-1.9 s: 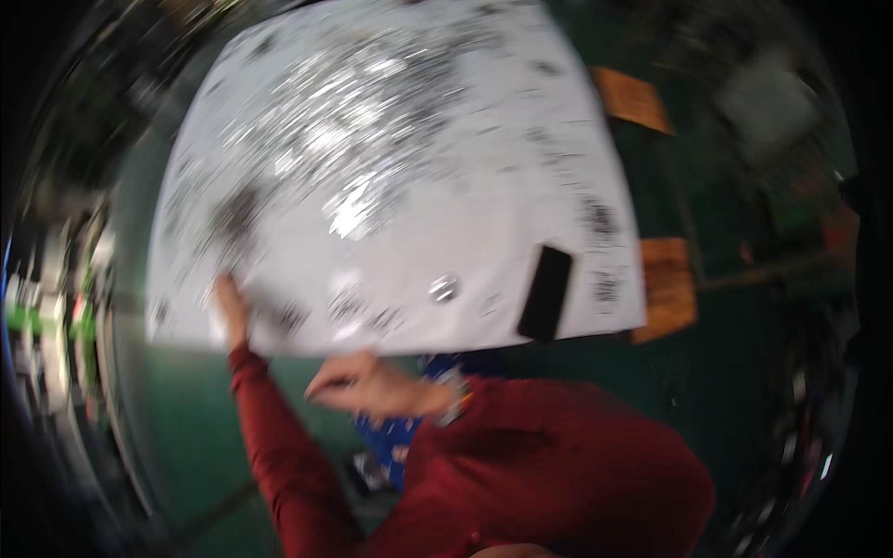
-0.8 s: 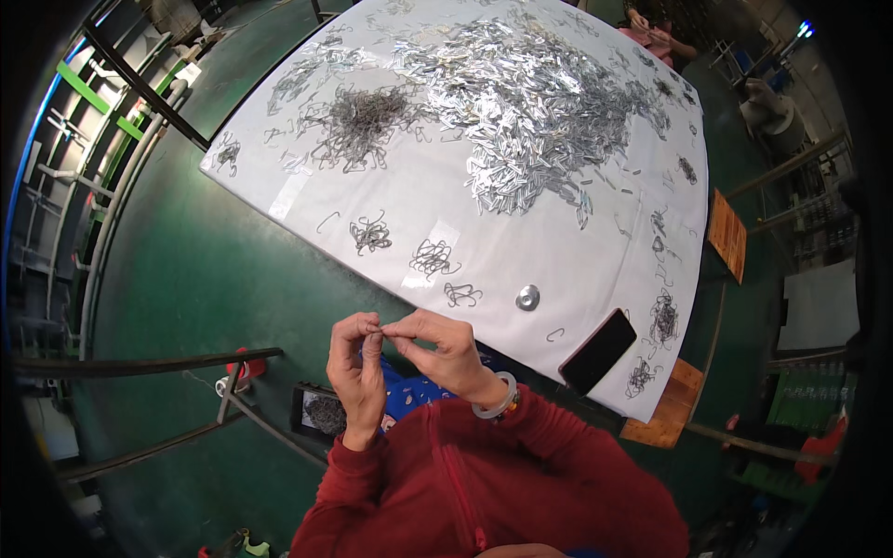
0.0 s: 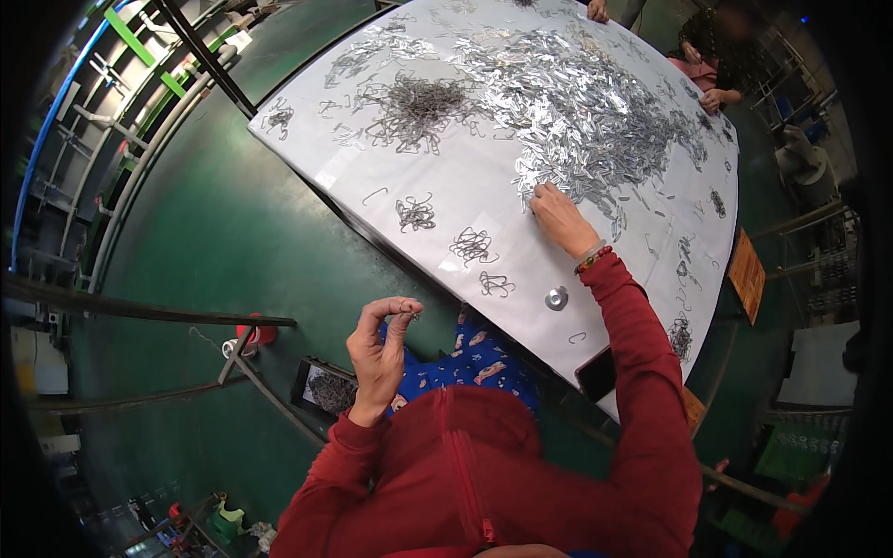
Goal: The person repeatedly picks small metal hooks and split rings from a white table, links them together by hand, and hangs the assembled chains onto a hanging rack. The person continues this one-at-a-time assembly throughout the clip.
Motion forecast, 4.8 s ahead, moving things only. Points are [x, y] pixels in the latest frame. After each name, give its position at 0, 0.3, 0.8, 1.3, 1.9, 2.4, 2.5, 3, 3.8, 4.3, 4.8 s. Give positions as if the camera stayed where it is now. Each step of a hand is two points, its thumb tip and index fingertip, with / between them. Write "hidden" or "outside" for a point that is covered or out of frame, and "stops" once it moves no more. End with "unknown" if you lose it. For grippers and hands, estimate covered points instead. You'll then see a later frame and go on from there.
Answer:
chain of metal hooks and plates: [416, 315] [419, 327] [424, 316] [416, 323] [433, 298] [422, 310] [421, 311] [418, 335] [411, 352] [404, 341] [404, 302]
small flat silver plate: hidden [540, 200] [527, 220] [520, 234] [432, 294] hidden hidden hidden hidden hidden hidden
left hand: [405, 311]/[404, 308] [411, 319]/[411, 314] [412, 311]/[411, 305] [414, 307]/[415, 301] [431, 312]/[426, 304] [381, 237]/[381, 230] [382, 179]/[380, 179] [398, 130]/[393, 126] [365, 183]/[366, 179] [370, 155]/[367, 156] [403, 309]/[400, 299]
right hand: [542, 213]/[539, 211] [543, 197]/[543, 192] [531, 221]/[529, 212] [521, 235]/[515, 229] [441, 301]/[434, 290] [429, 309]/[424, 297] [427, 318]/[421, 306] [428, 342]/[422, 330] [422, 357]/[414, 347] [414, 347]/[407, 335] [415, 305]/[408, 290]

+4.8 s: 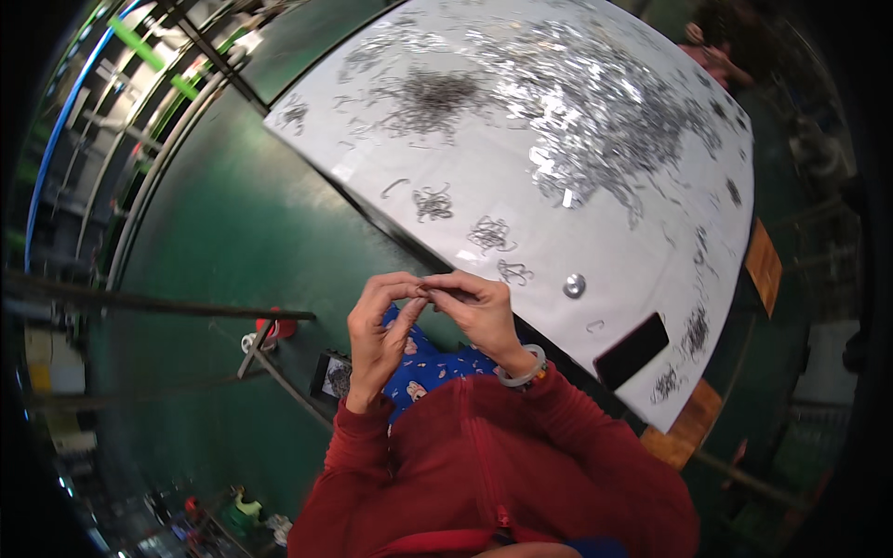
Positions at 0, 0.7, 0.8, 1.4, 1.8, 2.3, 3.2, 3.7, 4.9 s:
chain of metal hooks and plates: [423, 290] [436, 299] [437, 297] [435, 295] [454, 293] [427, 294] [425, 289] [442, 285] [453, 303]
small flat silver plate: hidden [569, 200] [570, 201] [563, 195] [448, 274] [434, 286] hidden hidden hidden
left hand: [421, 297]/[418, 287] [417, 292]/[416, 290] [416, 292]/[415, 290] [423, 291]/[426, 285] [443, 298]/[440, 290] [426, 296]/[419, 283] [356, 174]/[355, 172] [433, 284]/[431, 280] [435, 301]/[436, 299]
right hand: [433, 293]/[427, 278] [570, 200]/[571, 196] [572, 197]/[576, 192] [569, 193]/[568, 186] [453, 273]/[448, 260] [439, 286]/[435, 274] [429, 297]/[421, 283] [450, 293]/[446, 277] [505, 228]/[498, 198]

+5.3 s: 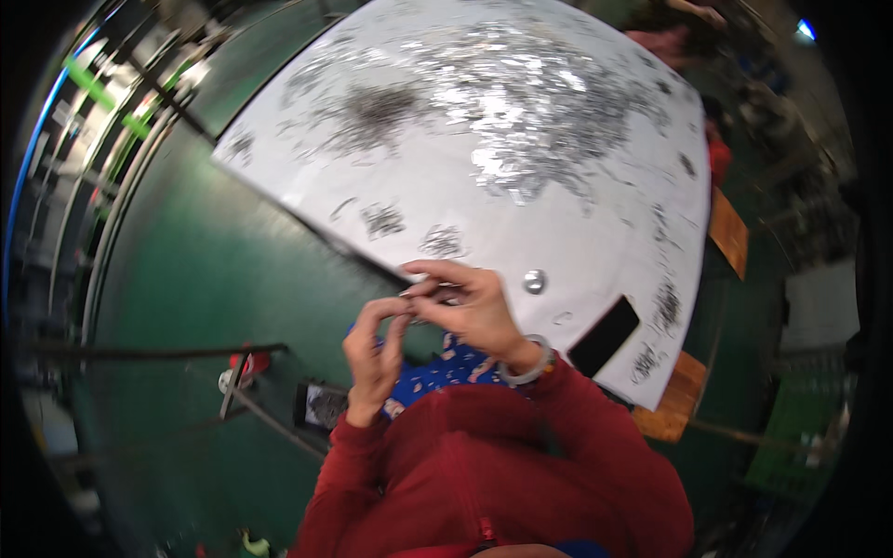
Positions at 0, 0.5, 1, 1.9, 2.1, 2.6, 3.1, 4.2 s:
chain of metal hooks and plates: [413, 310] [398, 317] [389, 326] [403, 313] [395, 309] [400, 305] [369, 276] [393, 307]
left hand: [406, 315]/[404, 309] [349, 249]/[349, 241] [366, 178]/[364, 177] [398, 317]/[395, 310] [391, 311]/[389, 305] [380, 298]/[380, 295] [363, 281]/[366, 271] [329, 214]/[332, 210]
right hand: [416, 303]/[405, 268] [403, 317]/[394, 305] [396, 324]/[385, 314] [413, 315]/[405, 304] [406, 319]/[397, 302] [521, 186]/[517, 180] [508, 176]/[508, 169] [395, 302]/[389, 290]

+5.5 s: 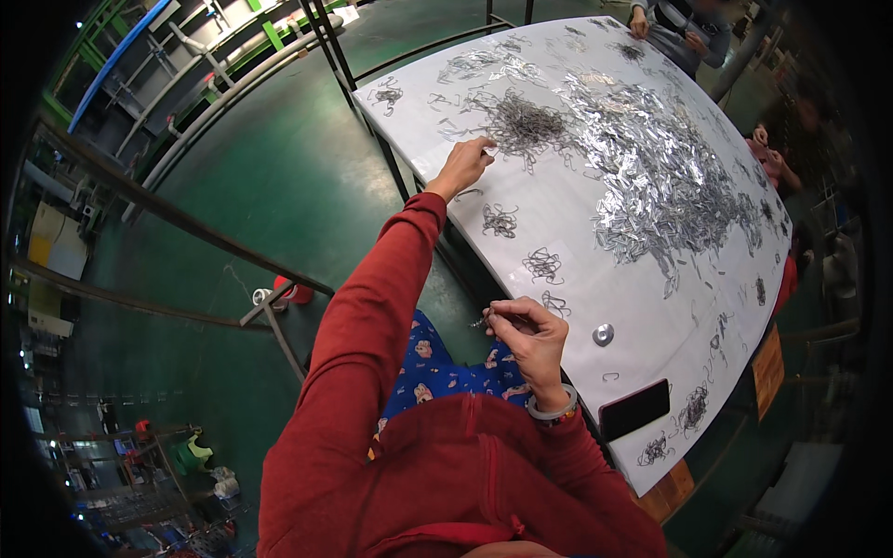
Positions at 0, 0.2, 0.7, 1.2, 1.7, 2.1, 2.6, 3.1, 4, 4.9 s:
chain of metal hooks and plates: [483, 321] [485, 318] [495, 311] [435, 308] [311, 341] [350, 367] [391, 392] [410, 317] [476, 298] [457, 282]
small flat silver plate: hidden hidden hidden hidden hidden hidden hidden hidden [479, 178] [464, 270]
left hand: [491, 158]/[495, 146] [505, 170]/[503, 169] [492, 298]/[493, 290] [439, 245]/[444, 233] [246, 173]/[257, 166] [235, 155]/[240, 154] [344, 204]/[343, 193] [394, 217]/[396, 200] [430, 214]/[435, 207] [447, 285]/[447, 277]
right hand: [492, 316]/[491, 306] [492, 314]/[491, 304] [507, 295]/[508, 281] [537, 234]/[537, 201] [647, 258]/[649, 244] [617, 227]/[619, 207] [583, 184]/[579, 163] [593, 211]/[588, 201] [480, 186]/[469, 169] [469, 272]/[468, 258]

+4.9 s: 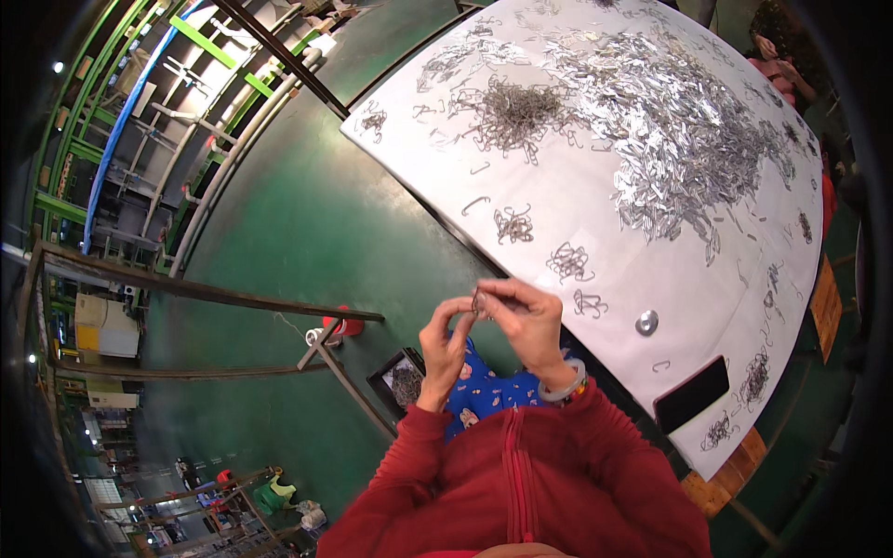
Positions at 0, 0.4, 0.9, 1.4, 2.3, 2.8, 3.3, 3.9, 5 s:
chain of metal hooks and plates: [476, 307] [483, 315] [493, 319] [420, 403] [223, 396] hidden hidden [117, 482] [217, 483]
dark wire hook: [480, 169] [481, 164] [491, 231] [455, 294] hidden hidden hidden hidden hidden
left hand: [469, 310]/[467, 302] [470, 181]/[470, 177] [488, 226]/[491, 225] [461, 287]/[458, 279] [86, 433]/[83, 425] unknown
right hand: [483, 296]/[479, 282] [489, 319]/[482, 306] [508, 304]/[502, 289] [483, 294]/[474, 279] [515, 272]/[507, 266] [508, 275]/[499, 271] [505, 285]/[498, 280] [506, 271]/[500, 267] [511, 278]/[502, 271]

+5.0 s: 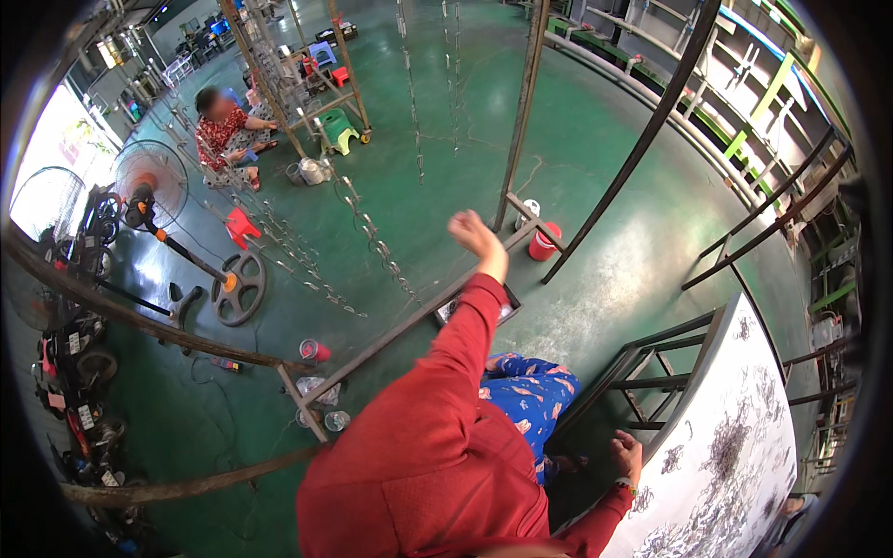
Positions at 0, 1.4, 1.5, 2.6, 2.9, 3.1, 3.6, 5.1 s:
left hand: [471, 212]/[465, 214] [433, 183]/[428, 182] [434, 184]/[428, 182] [597, 352]/[600, 351] [621, 333]/[622, 336] [658, 363]/[659, 365] [713, 421]/[713, 408] [704, 448]/[703, 447]
right hand: [613, 441]/[616, 431] [611, 451]/[614, 439] [611, 451]/[614, 440] [634, 492]/[641, 486] [632, 546]/[633, 550] [630, 540]/[635, 540] [651, 495]/[652, 495] [612, 510]/[617, 504]

